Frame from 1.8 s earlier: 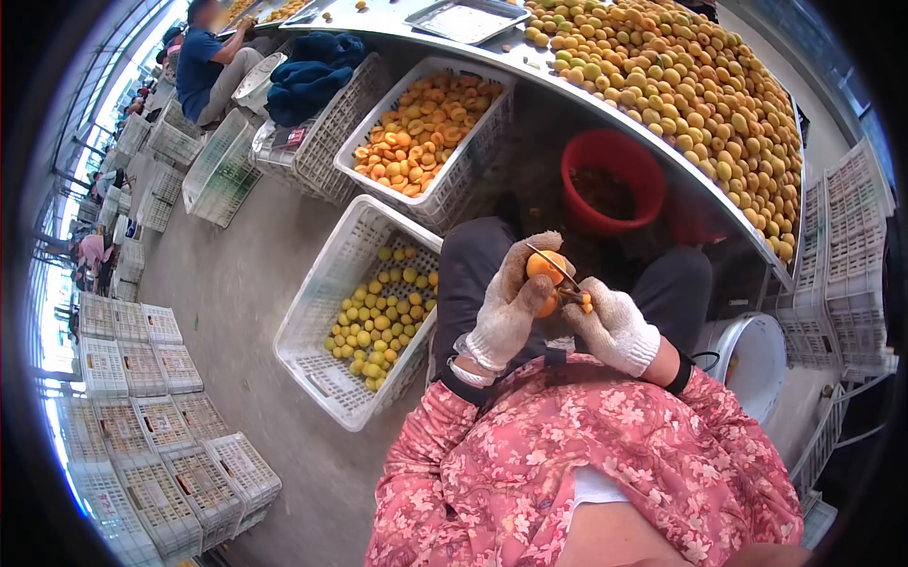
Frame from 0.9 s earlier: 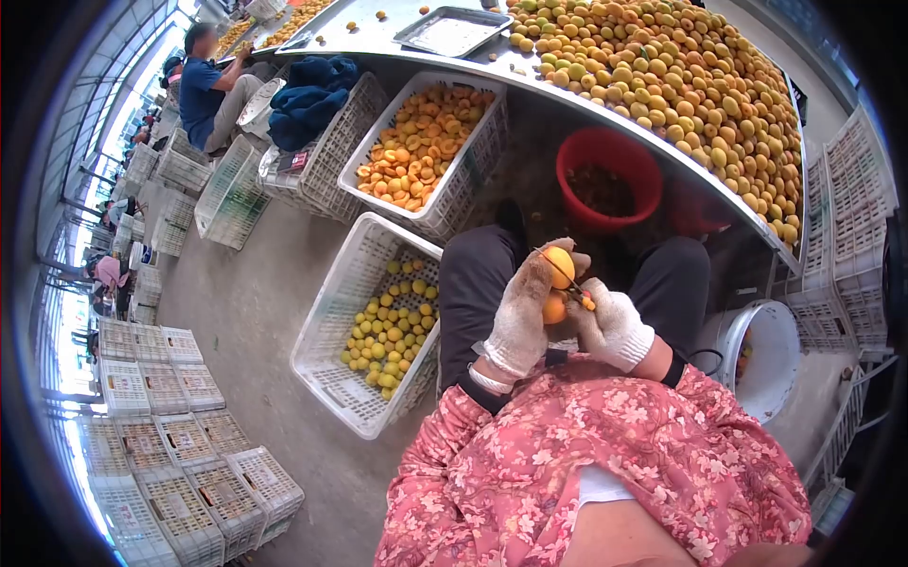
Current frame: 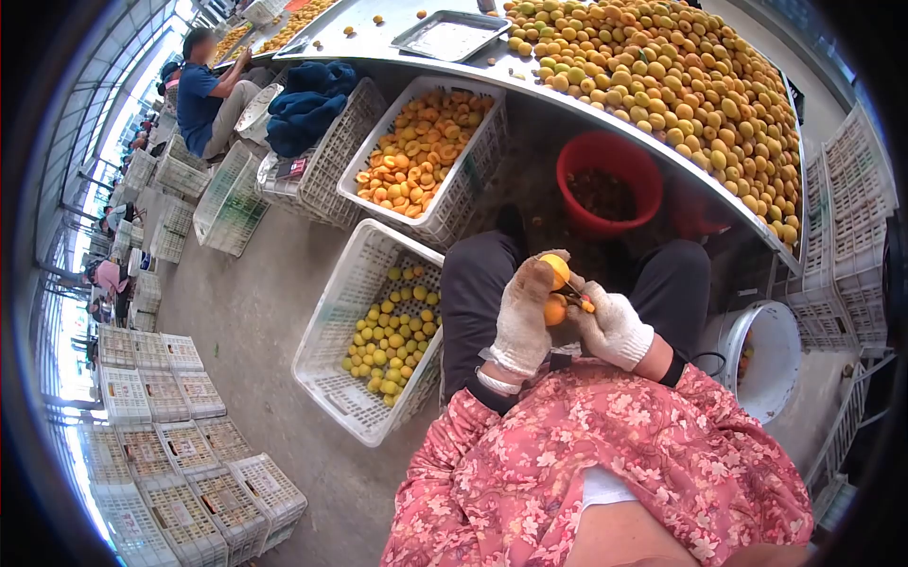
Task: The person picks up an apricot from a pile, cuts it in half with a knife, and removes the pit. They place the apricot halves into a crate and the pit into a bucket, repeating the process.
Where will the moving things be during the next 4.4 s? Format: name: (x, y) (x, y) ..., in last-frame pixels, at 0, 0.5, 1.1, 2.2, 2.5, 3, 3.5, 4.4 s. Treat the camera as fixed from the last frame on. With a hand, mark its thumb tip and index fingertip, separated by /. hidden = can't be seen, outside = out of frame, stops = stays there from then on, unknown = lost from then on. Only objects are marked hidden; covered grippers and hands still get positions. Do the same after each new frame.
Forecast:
curved knife with red handle: (576, 292) (573, 289) (575, 290) (614, 249) (602, 255) (554, 251) (604, 242) (581, 291)
orange apricot: (553, 309) (548, 307) (550, 330) (543, 311) (440, 232) (534, 272) (558, 262) (564, 294)
left hand: (528, 265)/(565, 258) (525, 261)/(556, 250) (558, 305)/(558, 257) (538, 262)/(557, 260) (416, 200)/(436, 199) (506, 236)/(529, 221) (552, 266)/(560, 245) (556, 292)/(569, 277)
right hand: (570, 314)/(569, 281) (574, 304)/(572, 291) (572, 308)/(564, 256) (602, 273)/(595, 252) (590, 278)/(586, 263) (527, 298)/(534, 252) (591, 270)/(581, 252) (576, 314)/(583, 298)

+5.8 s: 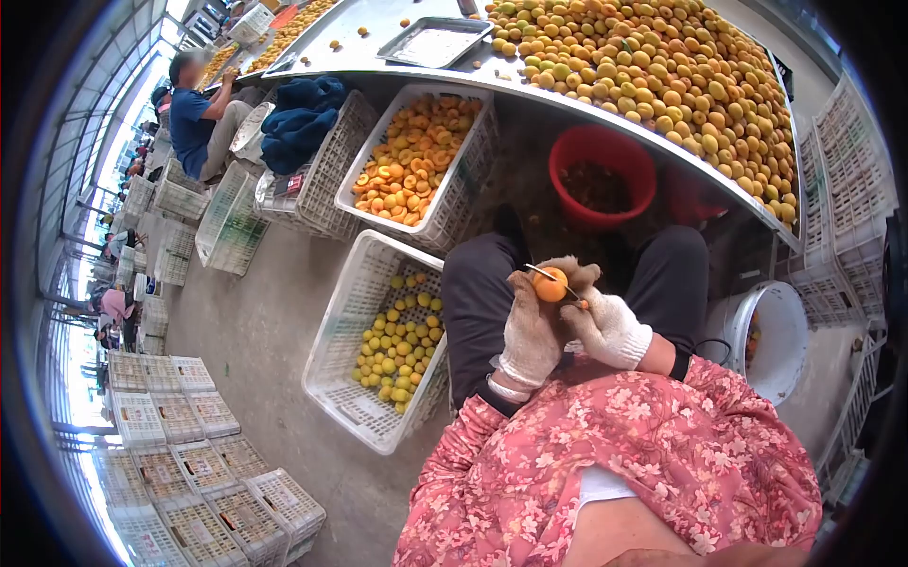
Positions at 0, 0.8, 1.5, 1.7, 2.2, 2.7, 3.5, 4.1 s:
curved knife with red handle: (570, 291) (566, 285) (566, 280) (566, 278) (568, 278) (591, 263) (604, 262) (746, 141)
orange apricot: (550, 285) (546, 270) (547, 264) (544, 261) (553, 266) (565, 272) (577, 279) hidden
left hand: (506, 275)/(568, 263) (522, 260)/(558, 241) (518, 259)/(548, 239) (514, 253)/(552, 239) (557, 268)/(557, 241) (562, 289)/(562, 254) (579, 277)/(582, 259) (454, 167)/(482, 163)
right hand: (562, 316)/(565, 296) (557, 304)/(562, 281) (559, 303)/(565, 277) (559, 300)/(563, 273) (567, 295)/(576, 263) (579, 289)/(572, 243) (592, 283)/(595, 246) (730, 139)/(732, 140)

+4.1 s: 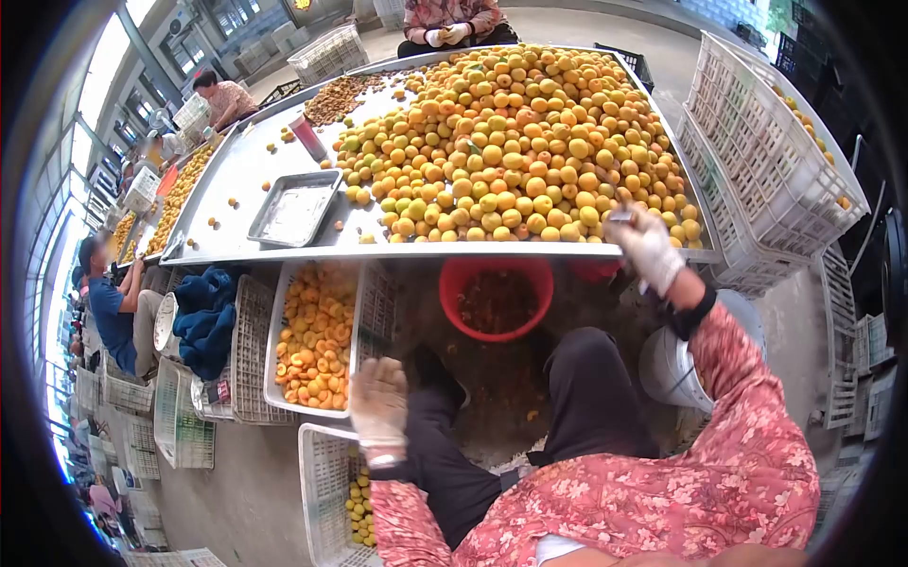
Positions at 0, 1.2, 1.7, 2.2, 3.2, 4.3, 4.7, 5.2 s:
curved knife with red handle: (624, 220) (541, 305) (545, 379) (531, 391) (528, 432) (506, 440) (502, 441) (505, 430)
yellow apricot: hidden (515, 366) (485, 416) (514, 425) (503, 455) (466, 456) (473, 449) (476, 438)
left hand: (349, 377)/(371, 363) (494, 346)/(503, 334) (457, 406)/(492, 396) (509, 443)/(511, 397) (517, 463)/(489, 435) (467, 470)/(454, 430) (454, 459)/(482, 420) (444, 445)/(477, 411)
right hand: (607, 228)/(609, 226) (524, 318)/(520, 322) (536, 393)/(533, 400) (529, 415)/(520, 425) (525, 454)/(523, 449) (506, 466)/(511, 458) (499, 461)/(499, 439) (505, 453)/(511, 438)

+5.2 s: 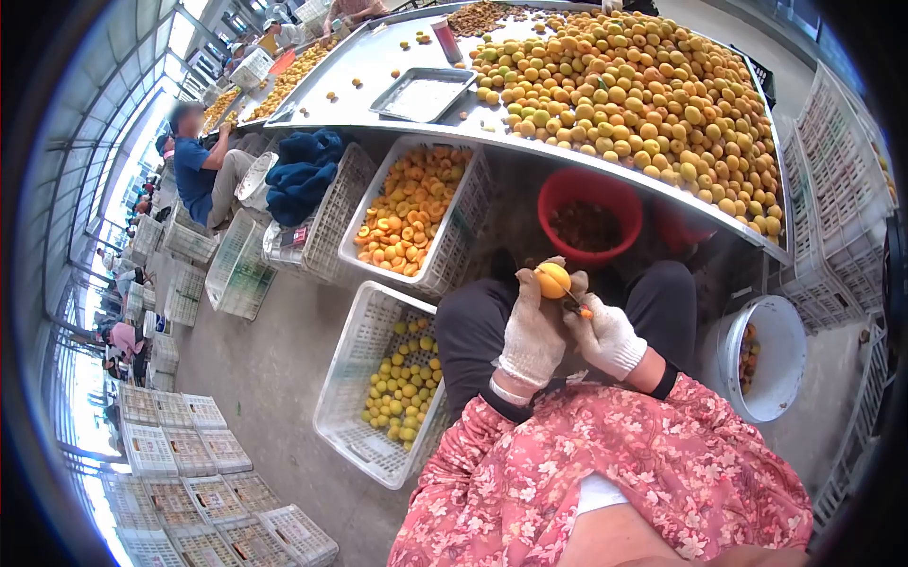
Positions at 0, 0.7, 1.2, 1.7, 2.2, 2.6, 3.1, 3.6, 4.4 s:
curved knife with red handle: (573, 299) (578, 285) (584, 282) (564, 273) (578, 304) (582, 309) (600, 286) (631, 242) (623, 256)
yellow apricot: (552, 281) (559, 271) (563, 279) (542, 276) (553, 292) (562, 295) (563, 289) (555, 313) (577, 331)
left hand: (524, 273)/(560, 259) (550, 272)/(565, 250) (548, 275)/(562, 260) (546, 280)/(543, 259) (561, 293)/(559, 276) (566, 304)/(564, 272) (544, 296)/(552, 275) (551, 300)/(555, 278) (585, 334)/(586, 311)
right hand: (566, 320)/(575, 310) (572, 307)/(572, 298) (574, 305)/(569, 297) (566, 299)/(560, 291) (572, 323)/(562, 327) (576, 321)/(576, 273) (582, 304)/(576, 279) (591, 262)/(591, 245) (588, 259)/(590, 248)

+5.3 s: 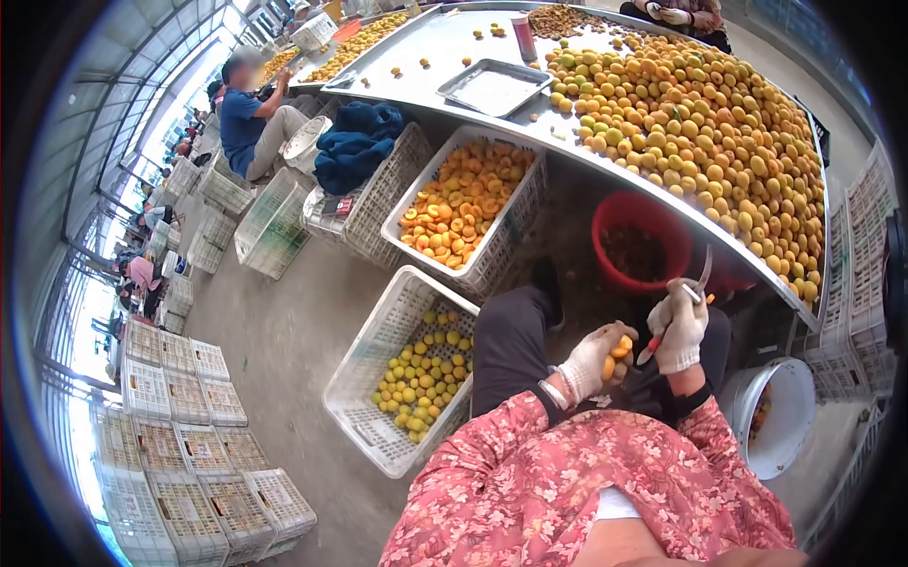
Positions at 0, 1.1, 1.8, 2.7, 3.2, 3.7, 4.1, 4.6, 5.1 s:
curved knife with red handle: (698, 291) (673, 269) (700, 113) (658, 140) (629, 160) (638, 192) (623, 203) (630, 219) (612, 225)
yellow-orange apricot: hidden hidden hidden (627, 103) (603, 162) (603, 195) (603, 206) (606, 221) (590, 201)
left hand: (619, 323)/(633, 333) (492, 230)/(508, 230) (609, 201)/(615, 205) (596, 160)/(604, 160) (594, 162)/(606, 155) (605, 197)/(607, 184) (610, 213)/(608, 194) (611, 230)/(605, 208) (590, 205)/(596, 188)
right hand: (678, 282)/(675, 286) (659, 272)/(656, 273) (692, 120)/(697, 114) (625, 108)/(632, 103) (614, 164)/(611, 172) (638, 196)/(631, 204) (619, 213)/(615, 221) (631, 220)/(619, 243) (609, 237)/(604, 245)

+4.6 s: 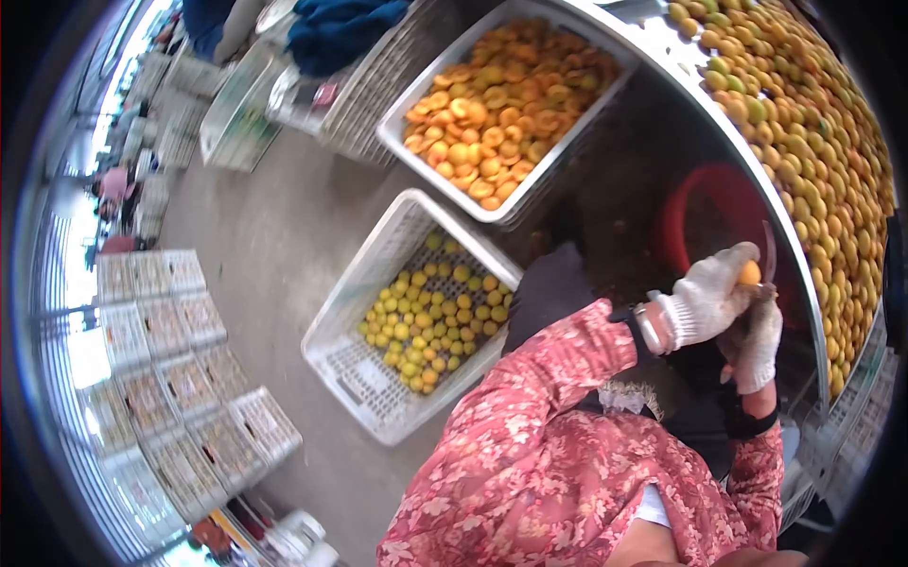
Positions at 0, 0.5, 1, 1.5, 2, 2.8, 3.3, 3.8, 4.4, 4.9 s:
curved knife with red handle: (769, 278) (757, 294) (748, 296) (734, 291) (731, 287) (736, 293) (729, 294) (738, 289) (747, 281) (777, 286)
yellow-orange apricot: (748, 274) (760, 262) (762, 261) (746, 265) (747, 257) (743, 266) (744, 267) (741, 271) (742, 275) (756, 284)
left hand: (748, 290)/(754, 253) (763, 280)/(768, 236) (767, 278)/(769, 238) (739, 241)/(755, 265) (743, 236)/(751, 234) (741, 243)/(752, 257) (740, 237)/(753, 273) (750, 280)/(757, 266) (746, 288)/(757, 261) (758, 266)/(768, 264)
right hand: (771, 284)/(741, 296) (748, 314)/(736, 317) (732, 313)/(729, 307) (722, 300)/(723, 292) (718, 299)/(723, 296) (724, 302)/(727, 292) (718, 304)/(713, 298) (727, 302)/(730, 298) (731, 291)/(751, 253) (759, 296)/(756, 284)

